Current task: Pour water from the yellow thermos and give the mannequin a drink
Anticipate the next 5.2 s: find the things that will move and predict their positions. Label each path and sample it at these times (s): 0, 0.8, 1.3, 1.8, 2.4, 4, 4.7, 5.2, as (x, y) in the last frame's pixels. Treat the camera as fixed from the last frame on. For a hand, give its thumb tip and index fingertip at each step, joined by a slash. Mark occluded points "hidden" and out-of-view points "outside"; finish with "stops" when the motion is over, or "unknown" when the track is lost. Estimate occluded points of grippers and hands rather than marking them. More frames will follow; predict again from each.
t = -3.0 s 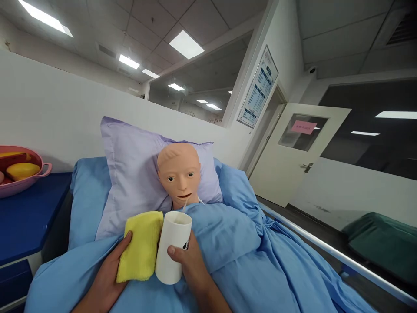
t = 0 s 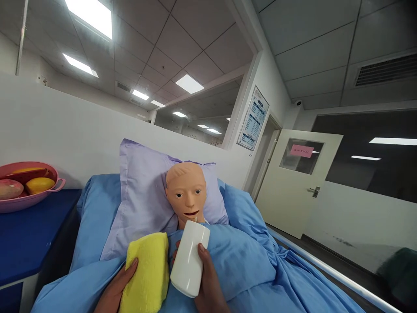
white cup with straw: (190, 258) (191, 256) (191, 258) (206, 252) (209, 251) (205, 250) stops
yellow cloth: (146, 272) (147, 275) (145, 276) (170, 240) (193, 206) (196, 217) (210, 185) (186, 197)
left hand: (132, 263)/(137, 253) (142, 262)/(146, 255) (141, 262)/(146, 256) unknown
right hand: (199, 242)/(181, 243) (196, 247)/(191, 237) (187, 251)/(194, 239) (202, 243)/(212, 237) (214, 240)/(219, 235) (209, 238)/(214, 233) (208, 239)/(210, 234) (207, 238)/(210, 233)

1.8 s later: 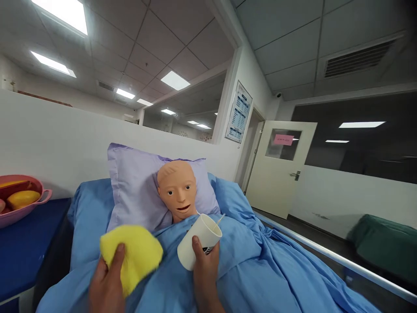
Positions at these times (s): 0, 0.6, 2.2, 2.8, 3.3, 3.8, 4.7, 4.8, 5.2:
yellow cloth: (165, 236) (184, 202) (185, 212) (197, 181) (177, 195) (181, 198) (179, 213) (179, 213) (196, 193)
right hand: (194, 235)/(204, 228) (205, 230)/(210, 226) (201, 230)/(205, 224) stops

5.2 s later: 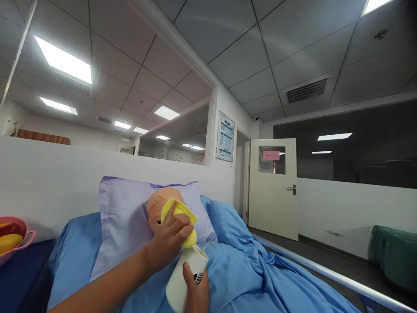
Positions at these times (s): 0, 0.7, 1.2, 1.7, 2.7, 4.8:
white cup with straw: (186, 278) (189, 277) (188, 276) (188, 276) (186, 277) (171, 289)
yellow cloth: (180, 220) (172, 244) (170, 245) (177, 241) (177, 244) (138, 285)
left hand: (188, 235)/(194, 232) (174, 261)/(182, 255) (161, 241)/(170, 229) (180, 242)/(186, 239) (181, 242)/(188, 235) (140, 275)/(144, 266)
right hand: (189, 260)/(195, 254) (190, 261)/(197, 255) (188, 260)/(194, 256) (186, 259)/(194, 251) (185, 262)/(193, 254) (162, 286)/(173, 273)

